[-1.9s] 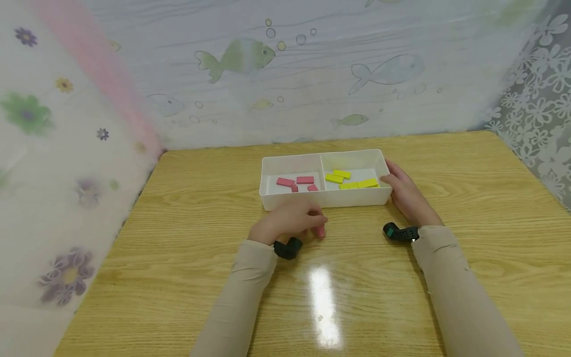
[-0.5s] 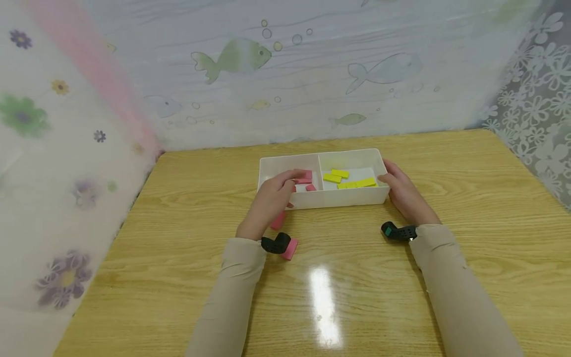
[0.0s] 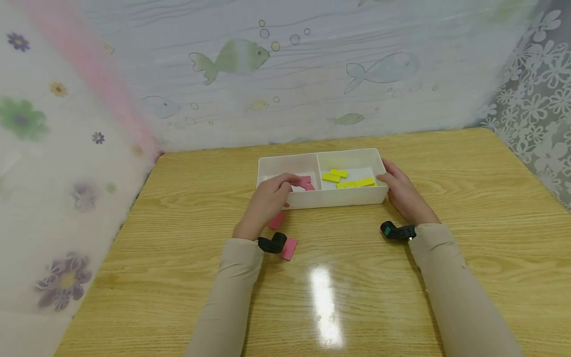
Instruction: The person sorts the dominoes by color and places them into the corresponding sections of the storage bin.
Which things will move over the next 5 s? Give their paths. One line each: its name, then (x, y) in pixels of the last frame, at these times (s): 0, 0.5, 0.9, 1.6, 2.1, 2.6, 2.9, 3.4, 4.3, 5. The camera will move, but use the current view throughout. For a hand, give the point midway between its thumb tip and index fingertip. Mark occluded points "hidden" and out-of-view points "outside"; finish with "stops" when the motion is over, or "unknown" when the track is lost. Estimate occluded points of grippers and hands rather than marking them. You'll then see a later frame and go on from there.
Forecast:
pink domino: (302, 183) (289, 188) (290, 188) hidden hidden hidden (286, 192) stops
pink domino: (277, 221) (277, 221) (277, 221) (277, 221) (277, 221) (277, 221) (277, 221) (277, 221) (285, 228) (288, 232)
left hand: (291, 183) (287, 192) (290, 192) (295, 190) (291, 184) (287, 200) (282, 199) (278, 212) (286, 222) (286, 227)

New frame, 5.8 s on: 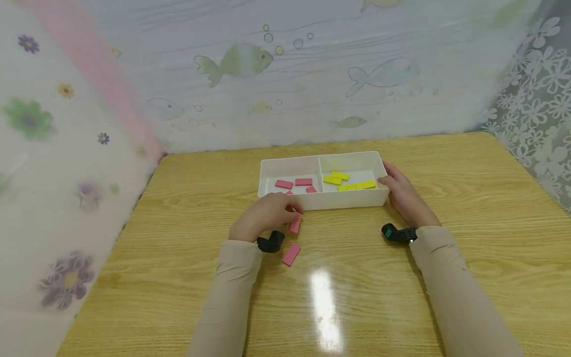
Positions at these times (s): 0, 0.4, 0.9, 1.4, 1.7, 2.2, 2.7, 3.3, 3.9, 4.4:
pink domino: (295, 223) (295, 223) (295, 218) (293, 205) (292, 199) (297, 196) (297, 189) stops
left hand: (297, 216) (296, 215) (298, 211) (302, 193) (294, 193) (295, 190) (293, 185) (286, 185) (287, 190) (288, 192)

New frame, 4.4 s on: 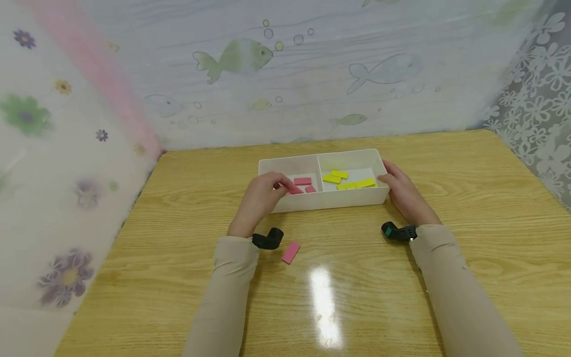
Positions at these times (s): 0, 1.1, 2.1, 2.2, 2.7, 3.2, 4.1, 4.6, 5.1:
left hand: (288, 190) (289, 186) (290, 182) (290, 181) (285, 177) (286, 175) (298, 184) (316, 213) (305, 228)

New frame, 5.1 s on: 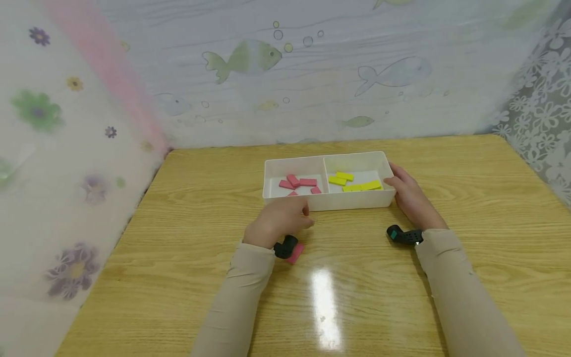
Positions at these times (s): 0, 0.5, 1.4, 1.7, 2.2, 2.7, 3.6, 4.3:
pink domino: (295, 254) (295, 254) (295, 254) (295, 254) (296, 258) (304, 236) (312, 194) (306, 183)
left hand: (306, 222) (302, 238) (303, 231) (302, 244) (302, 244) (304, 225) (304, 186) (298, 180)

